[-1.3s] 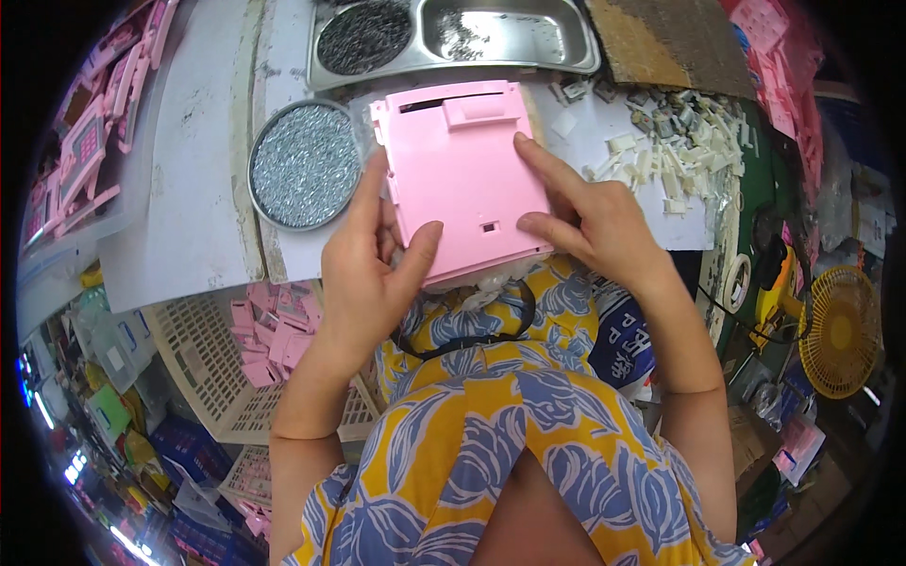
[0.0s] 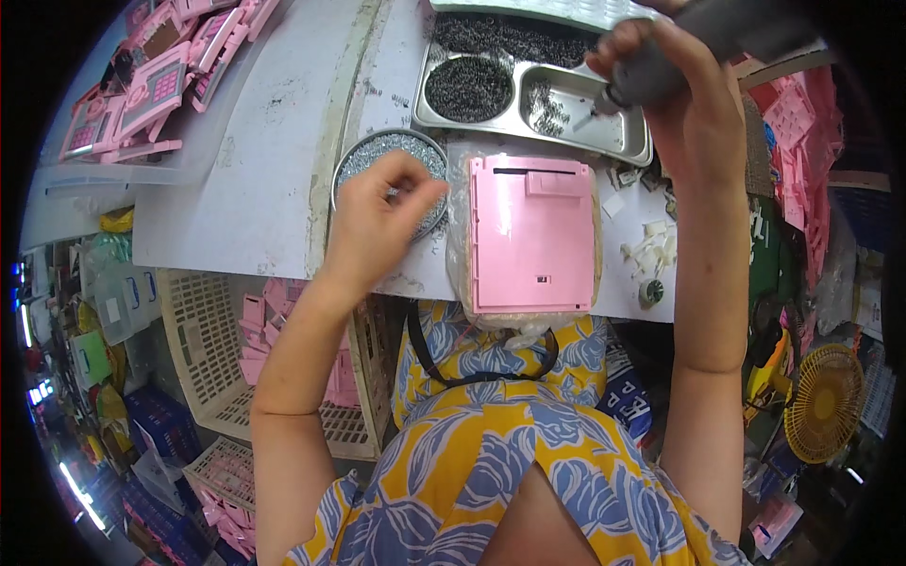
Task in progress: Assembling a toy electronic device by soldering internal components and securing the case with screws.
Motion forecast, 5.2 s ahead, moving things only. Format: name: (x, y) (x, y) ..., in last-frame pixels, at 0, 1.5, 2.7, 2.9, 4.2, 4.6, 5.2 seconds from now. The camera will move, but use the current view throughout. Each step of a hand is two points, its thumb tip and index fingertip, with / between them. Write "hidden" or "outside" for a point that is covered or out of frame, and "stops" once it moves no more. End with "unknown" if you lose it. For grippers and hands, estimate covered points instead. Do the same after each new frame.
gray electric screwdriver: (701, 50) (741, 333) (748, 327) (748, 329) (745, 211) (764, 292) (761, 297)
left hand: (436, 194)/(428, 193) (403, 154)/(386, 164) (546, 302)/(551, 289) (551, 308)/(556, 295) (485, 225)/(488, 216) (557, 293)/(557, 282) (548, 289)/(554, 278)
right hand: (686, 31)/outside (662, 333)/(662, 286) (738, 353)/(725, 282) (728, 360)/(715, 290) (654, 224)/(652, 183) (760, 348)/(753, 265) (757, 349)/(745, 266)

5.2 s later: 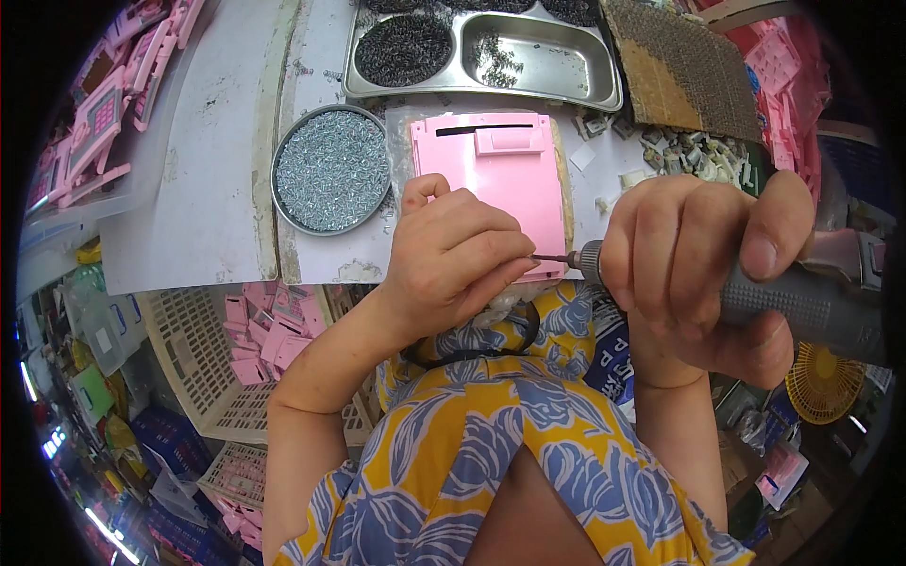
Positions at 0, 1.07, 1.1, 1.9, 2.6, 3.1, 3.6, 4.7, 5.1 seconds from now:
closed pink toy case: (488, 195) (488, 195) (488, 195) (488, 195) (488, 195) (488, 195) (488, 195) (488, 195) (513, 216)
gray electric screwdriver: (786, 297) (706, 68) (704, 66) (560, 75) outside (429, 64) (392, 110) (305, 369) (483, 399)
left hand: (519, 262)/(523, 250) (491, 222)/(485, 217) (491, 221)/(488, 216) (466, 208)/(453, 204) (395, 178)/(386, 177) (426, 194)/(415, 182) (352, 163)/(342, 169) (356, 218)/(363, 171) (541, 144)/(536, 118)
right hand: (775, 364)/(767, 253) (613, 76)/(610, 60) (603, 78)/(606, 66) (585, 154)/(521, 72) (410, 66)/(410, 50) (425, 114)/(369, 69) (366, 180)/(414, 144) (411, 340)/(430, 296) (536, 398)/(529, 262)

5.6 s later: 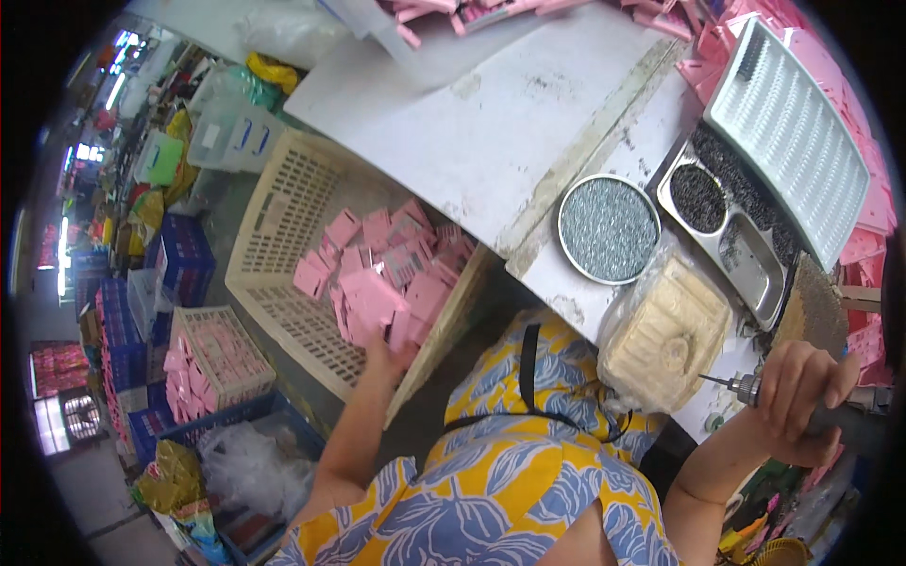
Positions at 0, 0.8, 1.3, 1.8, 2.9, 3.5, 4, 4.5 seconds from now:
open pink toy case with circuit board: hidden outside (685, 348) (669, 331) (676, 332) stops
left hand: (377, 321)/(393, 318) outside (604, 369)/(635, 359) (594, 368)/(612, 358) (586, 359)/(580, 357) (597, 377)/(610, 365) stops
right hand: (821, 442)/(831, 398) (776, 373)/(780, 333) (717, 368)/(702, 378) (701, 355)/(705, 360) (620, 392)/(631, 372) (629, 375)/(643, 367) (735, 76)/(737, 65) (738, 337)/(746, 320)

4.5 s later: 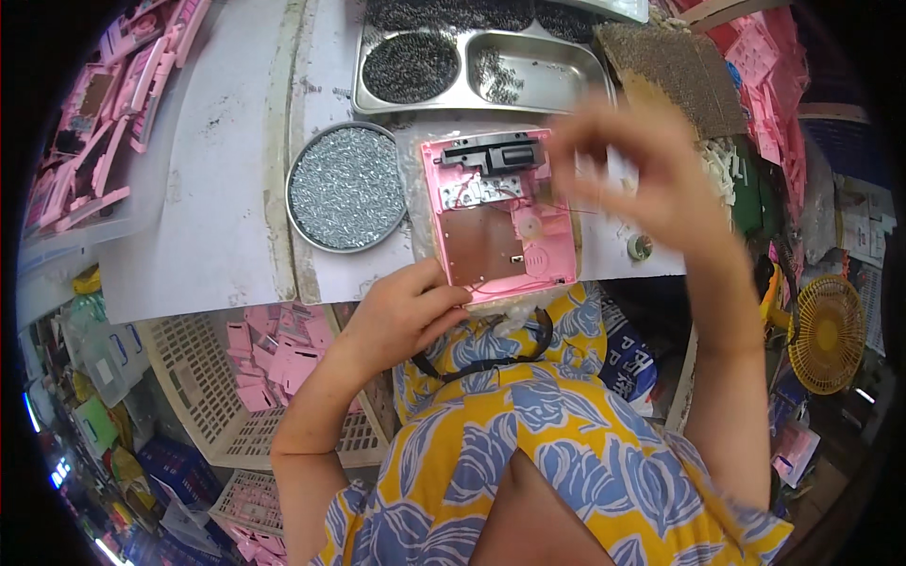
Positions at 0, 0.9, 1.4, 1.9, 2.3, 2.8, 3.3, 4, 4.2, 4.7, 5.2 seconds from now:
white plastic latch: hidden (616, 209) (658, 207) (590, 70) (555, 53) (645, 136) (544, 280) (618, 231) (569, 243) (543, 227) (540, 230)
small metal spring: hidden hidden hidden hidden (540, 67) (628, 99) (612, 153) (589, 218) (534, 239) (520, 229) hidden
left hand: (461, 317)/(465, 297) (454, 307)/(461, 282) (516, 70)/(508, 63) (556, 70)/(561, 50) (535, 54)/(532, 46) (533, 111)/(543, 104) (519, 275)/(531, 274) (535, 244)/(523, 237) (509, 267)/(513, 255) (515, 275)/(520, 261) (502, 273)/(507, 260)
right hand: (559, 167)/(554, 141) (627, 217)/(624, 201) (650, 216)/(662, 199) (588, 83)/(589, 99) (556, 73)/(558, 79) (627, 150)/(630, 121) (566, 310)/(555, 287) (620, 249)/(608, 220) (581, 253)/(584, 231) (562, 237)/(561, 216) (602, 218)/(603, 195)

